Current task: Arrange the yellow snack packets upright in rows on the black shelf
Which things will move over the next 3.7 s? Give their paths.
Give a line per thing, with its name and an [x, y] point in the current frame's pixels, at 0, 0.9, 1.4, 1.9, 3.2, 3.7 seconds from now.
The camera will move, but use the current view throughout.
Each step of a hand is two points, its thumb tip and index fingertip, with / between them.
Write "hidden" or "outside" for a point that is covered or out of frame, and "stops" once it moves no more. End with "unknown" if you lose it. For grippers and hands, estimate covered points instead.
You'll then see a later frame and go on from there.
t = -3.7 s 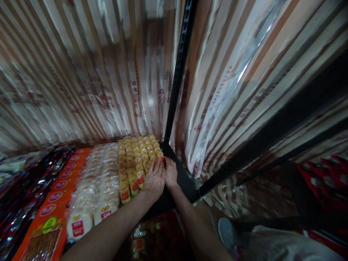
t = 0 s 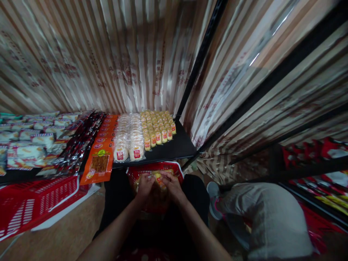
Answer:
yellow snack packet: [159, 179] [170, 161] [180, 150] [180, 133] [176, 131] [176, 127]
left hand: [155, 175]/[152, 174] [170, 168]/[165, 167] [175, 159]/[176, 154] unknown
right hand: [161, 177]/[160, 172] [169, 166]/[169, 164] [177, 154]/[180, 149] [179, 138]/[184, 132] [177, 135]/[178, 131] [190, 128]/[184, 125]

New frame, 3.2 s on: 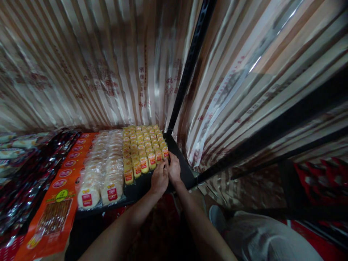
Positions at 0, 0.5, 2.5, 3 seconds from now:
right hand: [166, 159]/[168, 152] [182, 149]/[176, 144] [165, 128]/[156, 129] [172, 129]/[163, 130]

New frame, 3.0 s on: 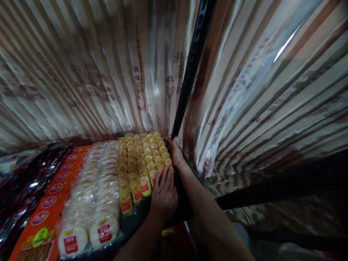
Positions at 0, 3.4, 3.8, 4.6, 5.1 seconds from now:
yellow snack packet: hidden outside [148, 254] [181, 160] [171, 141]
left hand: [173, 188]/[174, 172] outside outside [178, 164]/[185, 158] [167, 138]/[174, 136]
right hand: [175, 137]/[165, 138] outside outside [181, 172]/[185, 160] [172, 146]/[173, 140]

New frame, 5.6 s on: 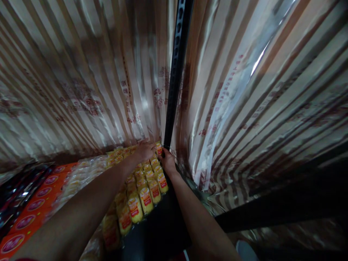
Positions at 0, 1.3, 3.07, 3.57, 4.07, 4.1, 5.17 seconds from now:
yellow snack packet: hidden hidden hidden hidden outside outside [177, 180]
left hand: [155, 147]/[157, 150] [155, 147]/[157, 149] outside outside outside outside [170, 193]/[175, 181]
right hand: [158, 156]/[159, 149] [161, 155]/[161, 151] outside/[165, 251] outside outside outside [175, 183]/[180, 170]

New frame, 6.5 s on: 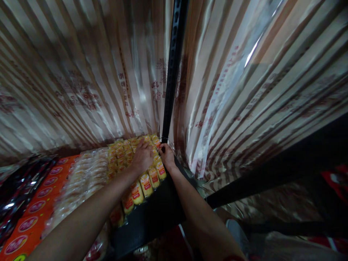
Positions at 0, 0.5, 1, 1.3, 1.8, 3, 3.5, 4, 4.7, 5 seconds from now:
left hand: [151, 150]/[154, 149] [149, 151]/[154, 149] [147, 152]/[153, 150] [153, 157]/[160, 155] outside outside unknown
right hand: [159, 148]/[160, 148] [157, 145]/[161, 141] [159, 143]/[157, 138] [161, 143]/[160, 137] [201, 215]/[197, 203] outside/[172, 253] outside outside outside outside

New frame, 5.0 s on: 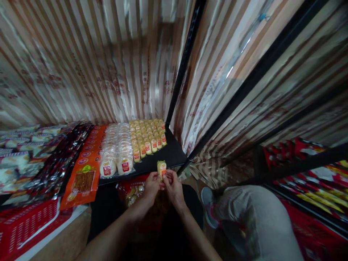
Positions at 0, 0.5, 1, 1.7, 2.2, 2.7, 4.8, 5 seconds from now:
yellow snack packet: [162, 170] [171, 149] [170, 129] [165, 128] stops
left hand: [163, 175]/[161, 175] [169, 155]/[171, 153] [164, 132]/[165, 125] [162, 130]/[162, 128] [164, 131]/[165, 129] [169, 141]/[171, 138] [160, 192]/[161, 191] [157, 188]/[158, 187]
right hand: [164, 176]/[165, 172] [170, 155]/[173, 151] [170, 133]/[172, 130] [167, 132]/[166, 132] [166, 132]/[166, 129] [165, 130]/[165, 127] [160, 182]/[156, 184] [160, 181]/[154, 180]

